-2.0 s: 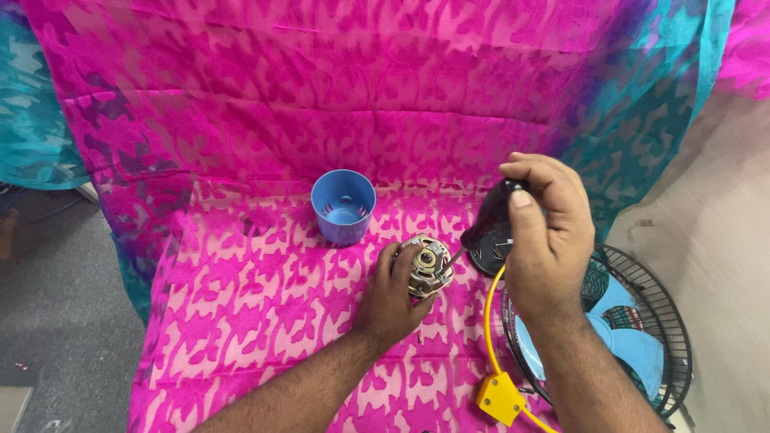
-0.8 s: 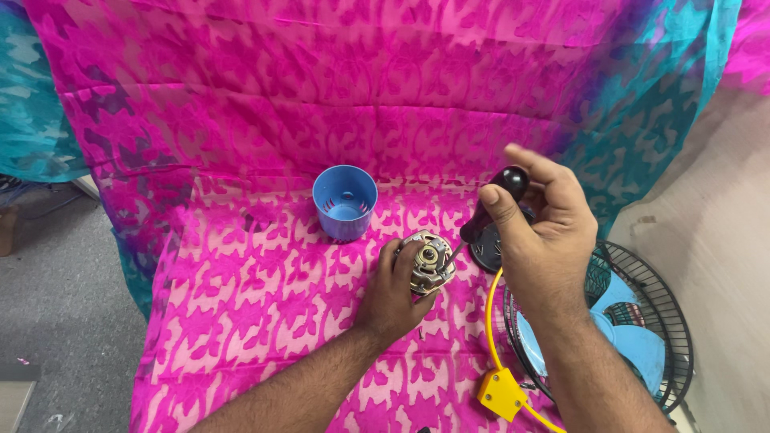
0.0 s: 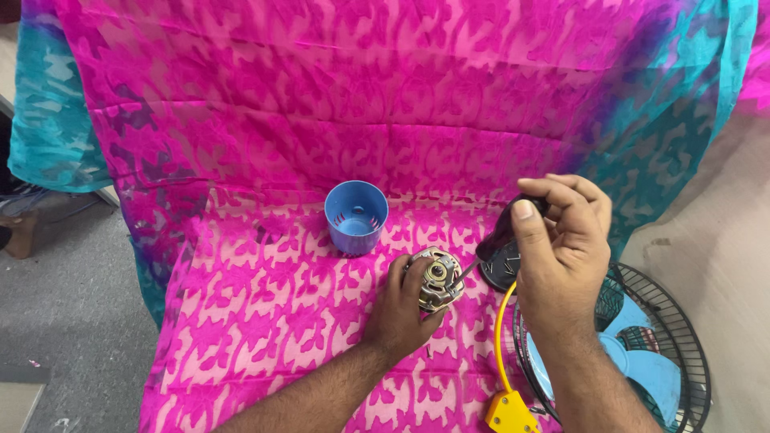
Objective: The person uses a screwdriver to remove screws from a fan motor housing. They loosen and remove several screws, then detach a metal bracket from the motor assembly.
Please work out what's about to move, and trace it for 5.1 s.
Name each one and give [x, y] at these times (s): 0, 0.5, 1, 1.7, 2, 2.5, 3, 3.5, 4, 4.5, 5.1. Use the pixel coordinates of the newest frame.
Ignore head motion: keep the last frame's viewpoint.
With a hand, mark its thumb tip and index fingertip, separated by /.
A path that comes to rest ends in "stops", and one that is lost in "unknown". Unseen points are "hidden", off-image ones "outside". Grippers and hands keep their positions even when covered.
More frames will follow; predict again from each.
black-handled screwdriver: [498, 235] [499, 237] [497, 241] [498, 238] [495, 245] [486, 251] [486, 254] [484, 259] [486, 256] [497, 255] [506, 245]
right hand: [518, 206]/[523, 186] [519, 209]/[530, 185] [502, 215]/[518, 192] [518, 218]/[554, 174] [499, 232]/[528, 201] [496, 226]/[526, 206] [501, 224]/[529, 208] [491, 228]/[521, 206] [497, 227]/[520, 205] [504, 225]/[526, 203] [532, 232]/[548, 191]

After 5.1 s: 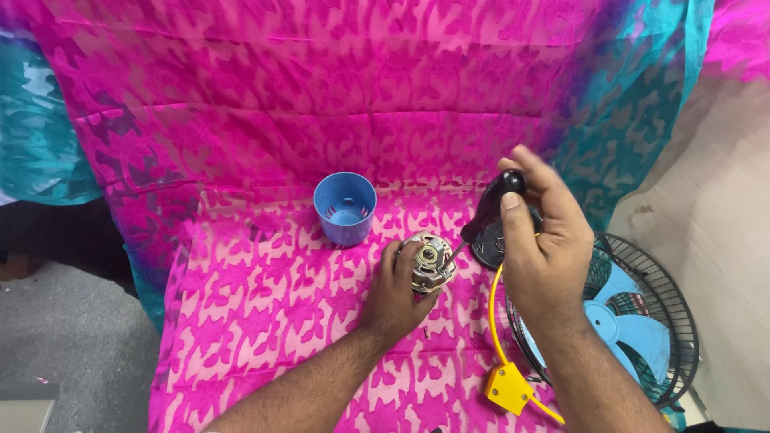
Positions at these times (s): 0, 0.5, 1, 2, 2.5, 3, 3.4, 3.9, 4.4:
metal fan motor: [428, 261] [428, 260] [427, 261] [424, 271] [415, 274] [416, 281] [407, 285] [399, 287] [398, 287]
black-handled screwdriver: [484, 215] [484, 218] [487, 213] [488, 254] [481, 291] [479, 321] [464, 341] [495, 345] [489, 352]
bent metal bracket: hidden hidden hidden [438, 293] [435, 304] [432, 316] [422, 327] [419, 334] hidden
left hand: [435, 295]/[418, 243] [435, 293]/[416, 242] [435, 293]/[412, 241] [426, 300]/[416, 256] [410, 301]/[425, 256] [406, 303]/[437, 269] [388, 313]/[396, 261] [407, 325]/[389, 322] [408, 334]/[402, 331]
right hand: [507, 199]/[520, 159] [496, 212]/[533, 157] [509, 201]/[514, 157] [509, 247]/[533, 209] [489, 302]/[520, 272] [485, 339]/[520, 314] [469, 361]/[503, 343] [533, 349]/[565, 348] [523, 360]/[558, 357]

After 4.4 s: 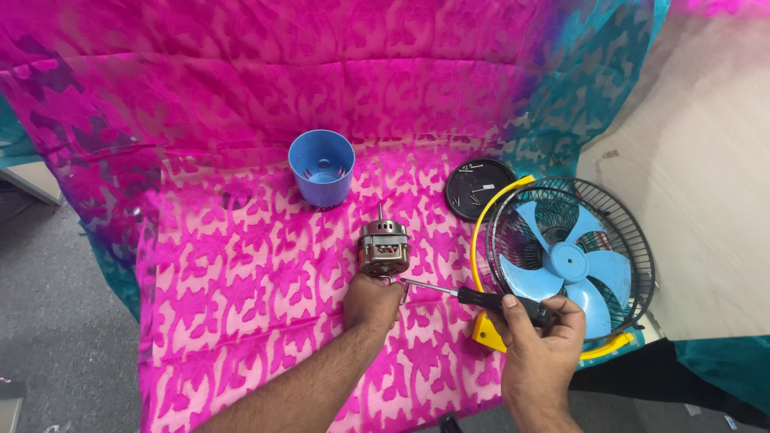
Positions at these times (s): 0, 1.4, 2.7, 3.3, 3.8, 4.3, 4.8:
metal fan motor: [384, 248] [389, 253] [395, 244] [402, 211] [422, 197] [415, 230] [404, 239]
black-handled screwdriver: [479, 298] [423, 265] [415, 256] [422, 279] stops
bent metal bracket: hidden hidden hidden [443, 233] [450, 236] [447, 262] [421, 278]
left hand: [397, 292]/[391, 290] [389, 296]/[378, 304] [414, 268]/[375, 221] [377, 175]/[406, 195] [401, 160]/[401, 192] [397, 192]/[420, 217] [383, 208]/[404, 242]
right hand: [512, 302]/[543, 296] [417, 279]/[440, 277] [391, 300]/[418, 271] [428, 231]/[443, 218] [452, 207]/[458, 210] [434, 233]/[433, 196] [424, 244]/[420, 224]

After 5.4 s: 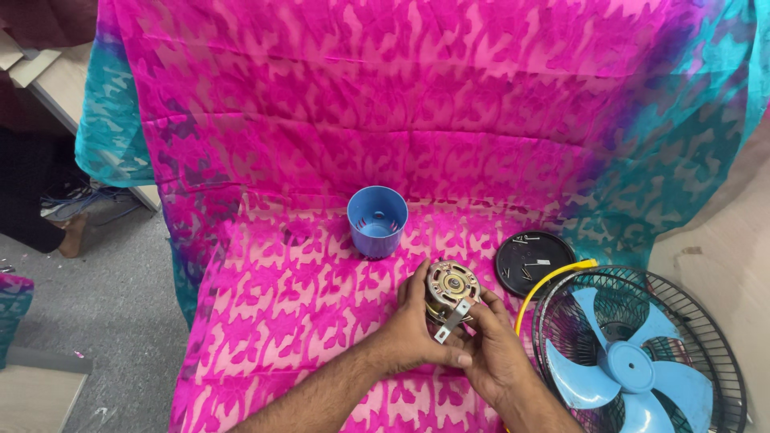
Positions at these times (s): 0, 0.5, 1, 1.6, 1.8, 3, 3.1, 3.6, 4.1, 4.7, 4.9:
metal fan motor: [451, 290] [453, 288] [450, 279] [458, 277] [461, 277] [440, 268] stops
black-handled screwdriver: [464, 350] [464, 350] [464, 350] [464, 350] [464, 350] [490, 302] [500, 292] [503, 290] [526, 228] [507, 229] [501, 228]
bent metal bracket: [451, 322] [437, 282] [437, 270] [444, 270] [450, 270] [435, 256] [434, 256] [434, 255] [435, 254] stops
left hand: [467, 363]/[420, 258] [438, 284]/[421, 254] [433, 265]/[425, 251] [467, 288]/[438, 247] [466, 290]/[441, 246] [448, 280]/[423, 249] [447, 279]/[422, 249] stops
right hand: [470, 308]/[473, 290] [470, 300]/[471, 286] [457, 291]/[474, 277] [469, 295]/[482, 278] [473, 296]/[484, 276] [496, 313]/[513, 297] [504, 300]/[524, 283] [478, 304]/[484, 293] [490, 250]/[493, 244] [476, 255]/[478, 244] [473, 255]/[476, 246]

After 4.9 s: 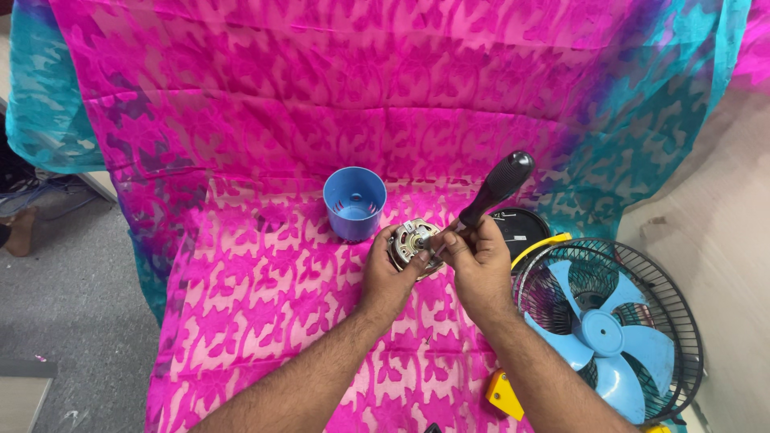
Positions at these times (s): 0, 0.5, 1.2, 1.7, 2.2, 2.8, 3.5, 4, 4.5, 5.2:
bent metal bracket: [415, 231] [422, 228] [422, 226] [424, 226] [424, 226] [425, 227] stops
right hand: [451, 235]/[453, 226] [441, 237]/[448, 224] [448, 238]/[445, 229] [448, 231]/[462, 206] [467, 205]/[464, 219] [457, 208]/[463, 196] [458, 216]/[466, 200] [463, 204]/[468, 184] [460, 212]/[478, 187] [459, 213]/[477, 188]

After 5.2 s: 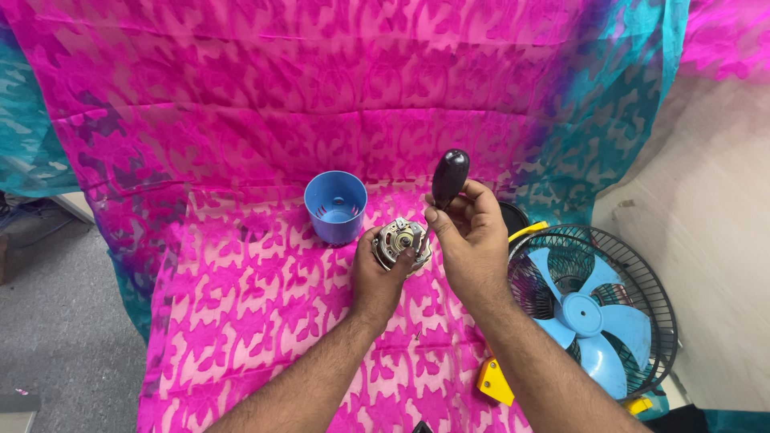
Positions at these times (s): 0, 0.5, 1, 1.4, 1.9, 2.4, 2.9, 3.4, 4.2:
black-handled screwdriver: [443, 196] [449, 203] [440, 200] [446, 200] [448, 197] [444, 191] [455, 254] [426, 279] [425, 291]
right hand: [432, 210]/[448, 184] [431, 207]/[450, 192] [427, 217]/[435, 197] [421, 221]/[438, 178] [427, 210]/[447, 189] [443, 203]/[442, 176] [447, 254]/[460, 245] [418, 294]/[434, 274] [414, 242]/[418, 242]

